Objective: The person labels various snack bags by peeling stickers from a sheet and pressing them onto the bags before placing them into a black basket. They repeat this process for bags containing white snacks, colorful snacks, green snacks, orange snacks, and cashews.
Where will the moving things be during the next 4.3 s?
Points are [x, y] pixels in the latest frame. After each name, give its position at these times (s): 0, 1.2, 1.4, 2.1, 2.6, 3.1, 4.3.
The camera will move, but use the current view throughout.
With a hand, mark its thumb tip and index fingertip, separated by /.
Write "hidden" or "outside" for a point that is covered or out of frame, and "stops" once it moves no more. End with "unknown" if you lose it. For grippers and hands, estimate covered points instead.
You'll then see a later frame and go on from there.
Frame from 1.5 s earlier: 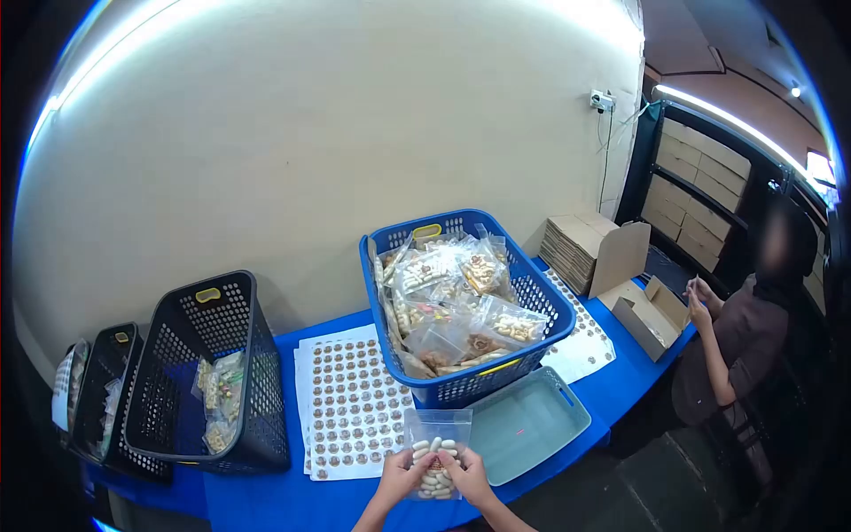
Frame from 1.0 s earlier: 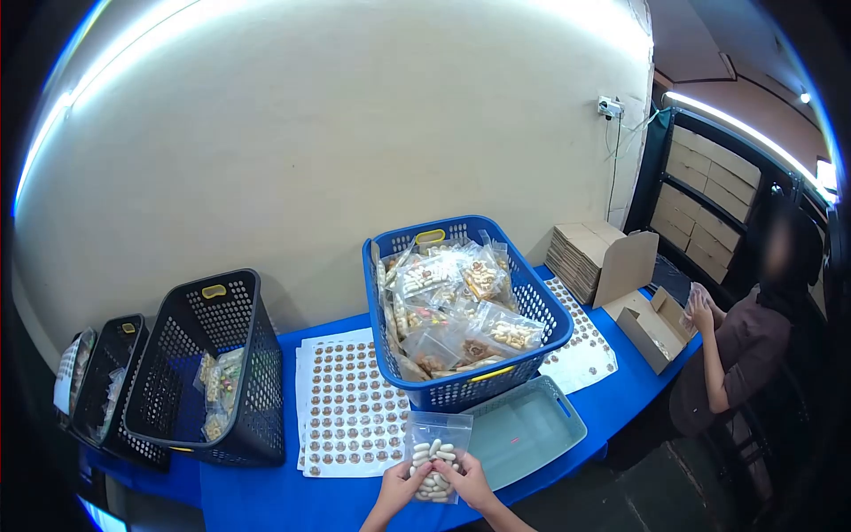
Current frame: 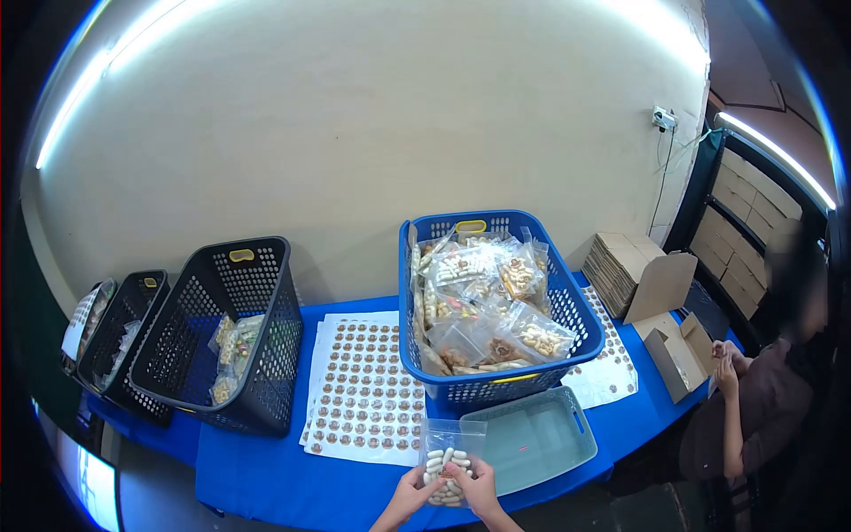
clear bag of white snacks: [451, 463] [393, 473] [367, 476] [363, 481] [399, 501] [405, 483] [452, 453]
left hand: [444, 476]/[444, 465] [368, 460]/[373, 463] [342, 451]/[350, 458] [356, 452]/[366, 451] [351, 465]/[361, 456] [398, 468]/[397, 464] [457, 497]/[461, 480]
right hand: [449, 466]/[449, 458] [379, 471]/[385, 461] [365, 476]/[375, 471] [382, 492]/[380, 468] [418, 500]/[422, 491] [406, 481]/[413, 474] [500, 473]/[493, 472]

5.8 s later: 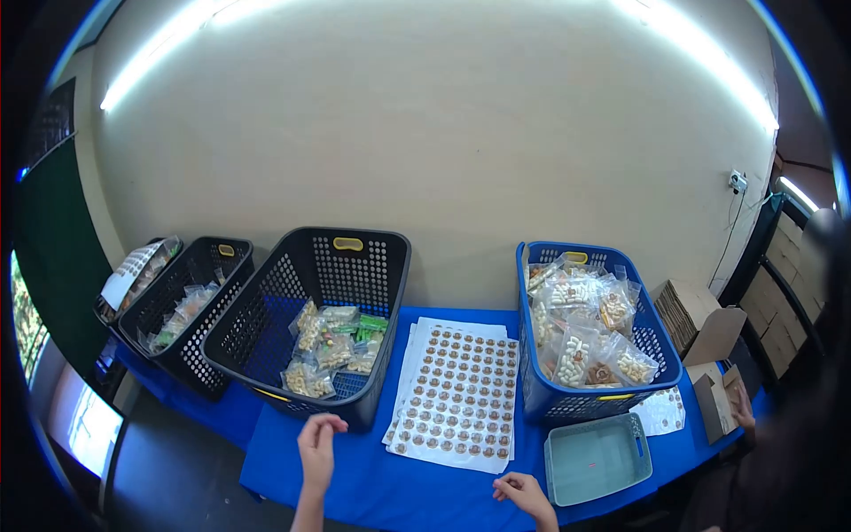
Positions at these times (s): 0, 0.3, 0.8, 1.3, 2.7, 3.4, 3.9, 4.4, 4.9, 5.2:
clear bag of colorful snacks: [340, 323] [340, 323] [340, 341] [340, 351] [424, 439] [295, 374] [272, 340] [282, 345] [286, 344] [288, 342]
round brown sticker: hidden hidden hidden hidden [368, 407] [368, 407] [368, 407] [364, 407] [369, 415] [378, 448]
left hand: [328, 423]/[337, 421] [274, 352]/[284, 352] [340, 320]/[340, 306] [346, 373]/[347, 363] [389, 431]/[396, 415] [304, 386]/[307, 368] [298, 349]/[298, 343] [305, 355]/[297, 338] stops
right hand: [496, 484]/[495, 488] [445, 469]/[446, 469] [403, 498]/[429, 480] unknown

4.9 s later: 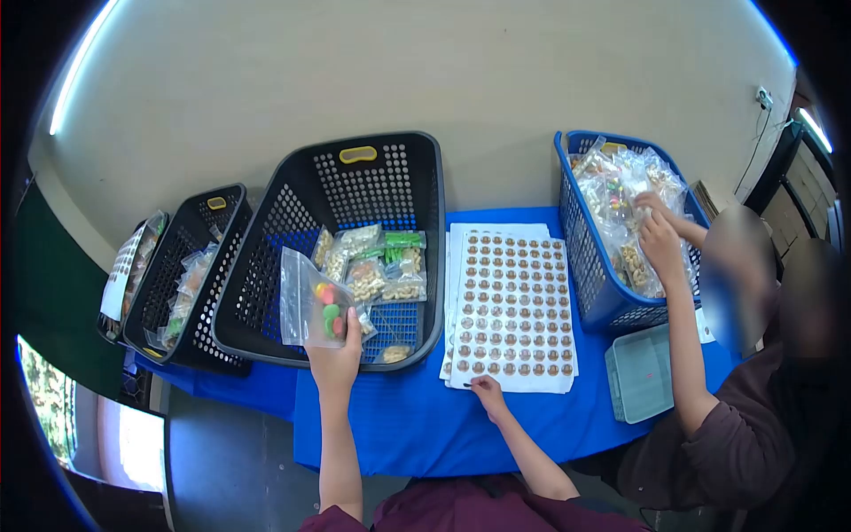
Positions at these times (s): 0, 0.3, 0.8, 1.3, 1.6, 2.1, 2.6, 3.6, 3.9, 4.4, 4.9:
clear bag of colorful snacks: [316, 303] [321, 301] [523, 380] [506, 381] [562, 403] [595, 457] [576, 453] [505, 380] [493, 366] [540, 367] [583, 374]
round brown sticker: [468, 386] [507, 440] [683, 417] [728, 419] [699, 434] [638, 500] [612, 484] [476, 344] [464, 294] [679, 204] [791, 226]
left hand: [351, 313]/[336, 295] [353, 314]/[333, 299] [534, 405]/[532, 384] [511, 395]/[507, 376] [554, 418]/[553, 403] [578, 472]/[580, 463] [566, 468]/[565, 461] [497, 399]/[498, 397] [483, 379]/[486, 383] [534, 370]/[534, 379] [580, 380]/[574, 383]
right hand: [471, 386]/[472, 385] [500, 414]/[501, 411] [545, 395]/[544, 389] [601, 410]/[595, 406] [616, 437]/[617, 431] [602, 480]/[615, 460] [582, 468]/[601, 448] [514, 389]/[517, 386] [500, 368]/[502, 364] [549, 361]/[541, 365] [590, 370]/[584, 372]

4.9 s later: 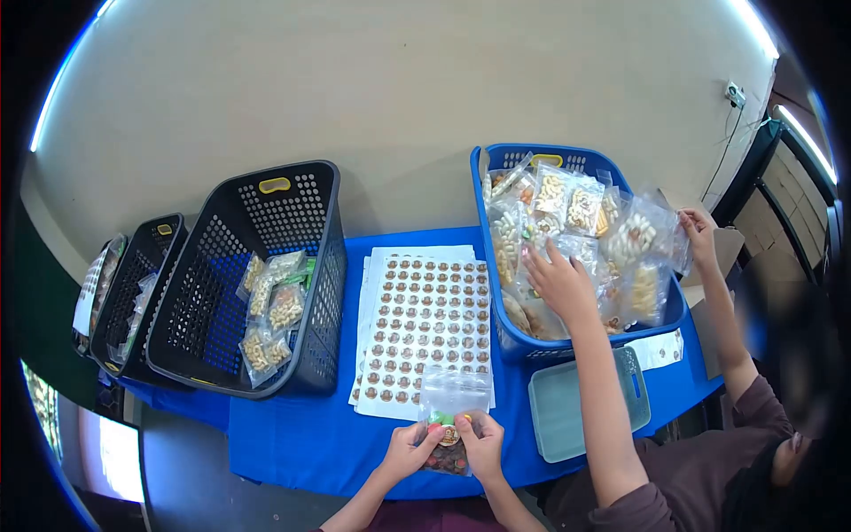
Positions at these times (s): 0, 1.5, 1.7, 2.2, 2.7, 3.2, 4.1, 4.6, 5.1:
clear bag of colorful snacks: [452, 422] [476, 411] [473, 412] [486, 412] [484, 419] [483, 432] [439, 502] outside outside
round brown sticker: [448, 435] [479, 426] [479, 425] [487, 427] [483, 437] [482, 447] hidden hidden hidden
left hand: [442, 429]/[444, 428] [470, 427]/[466, 420] [468, 424]/[462, 420] [490, 430]/[474, 427] [476, 435]/[474, 432] [474, 441]/[471, 443] [442, 488]/[445, 484] [380, 517]/[380, 515] [313, 517]/[323, 521]
right hand: [457, 419]/[456, 419] [480, 437]/[481, 422] [481, 437]/[479, 422] [490, 423]/[495, 420] [496, 432]/[495, 426] [493, 442]/[494, 437] [454, 485]/[459, 483] [387, 531]/[401, 530] outside

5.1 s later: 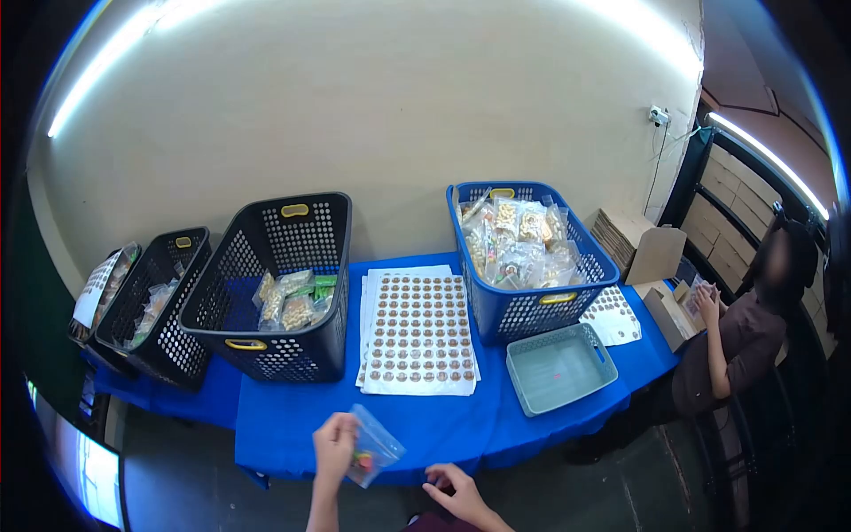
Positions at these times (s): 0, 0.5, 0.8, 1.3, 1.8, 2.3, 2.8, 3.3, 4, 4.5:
clear bag of colorful snacks: [368, 447] [420, 500] [420, 495] [359, 481] [289, 465] [386, 458] [430, 415] [451, 401] [539, 277] [546, 284]
round brown sticker: hidden hidden hidden hidden hidden [401, 463] [445, 408] [466, 380] hidden hidden
left hand: [350, 417]/[358, 426] [421, 487]/[419, 471] [420, 495]/[415, 494] [346, 469]/[346, 477] [249, 452]/[266, 459] [338, 423]/[361, 410] [409, 388]/[418, 376] [438, 362]/[444, 353] [405, 347]/[407, 346] [332, 363]/[332, 360]
right hand: [427, 487]/[429, 477] [442, 499]/[445, 494] [424, 502]/[430, 500] [388, 510]/[398, 509] [413, 501]/[419, 503] [430, 464]/[415, 462] [475, 417]/[466, 415] [498, 378]/[489, 375] [546, 267]/[559, 256] [570, 223]/[567, 197]

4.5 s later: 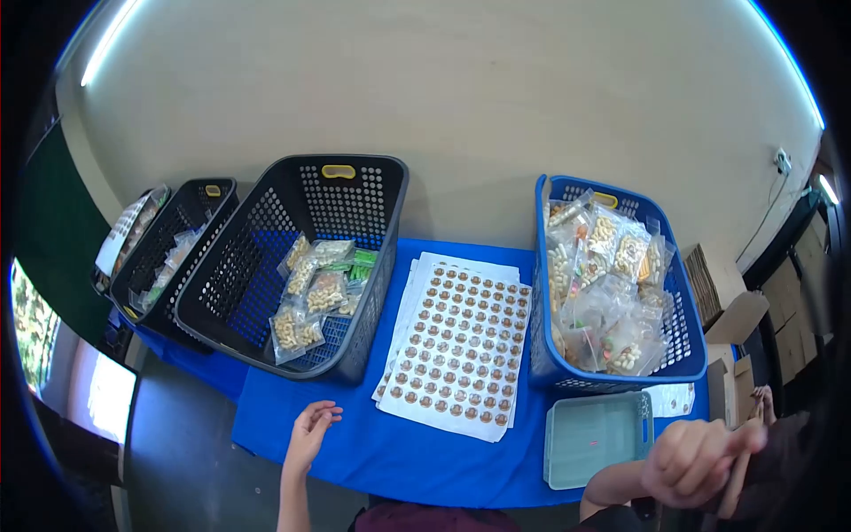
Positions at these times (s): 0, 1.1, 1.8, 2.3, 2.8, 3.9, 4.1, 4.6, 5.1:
clear bag of green stick snacks: [363, 261] [370, 259] [355, 239] [374, 285] [478, 443] [389, 418] [402, 419] [413, 416] [382, 420]
round brown sticker: hidden [500, 419] [500, 419] [500, 419] hidden [502, 419] [503, 421] [475, 426] [385, 431]
left hand: [331, 413]/[335, 405] [364, 265]/[367, 260] [347, 227]/[348, 218] [334, 291]/[334, 288] [436, 439]/[444, 427] [395, 430]/[396, 422] [406, 432]/[408, 426] [405, 420]/[417, 425] [377, 432]/[388, 428]
right hand: [722, 469]/[750, 430] [394, 461]/[435, 458] [390, 456]/[437, 460] [466, 425]/[463, 423] [478, 457]/[474, 445] [500, 425]/[507, 420] [505, 422]/[508, 420] [483, 426]/[484, 420] [391, 435]/[405, 430]

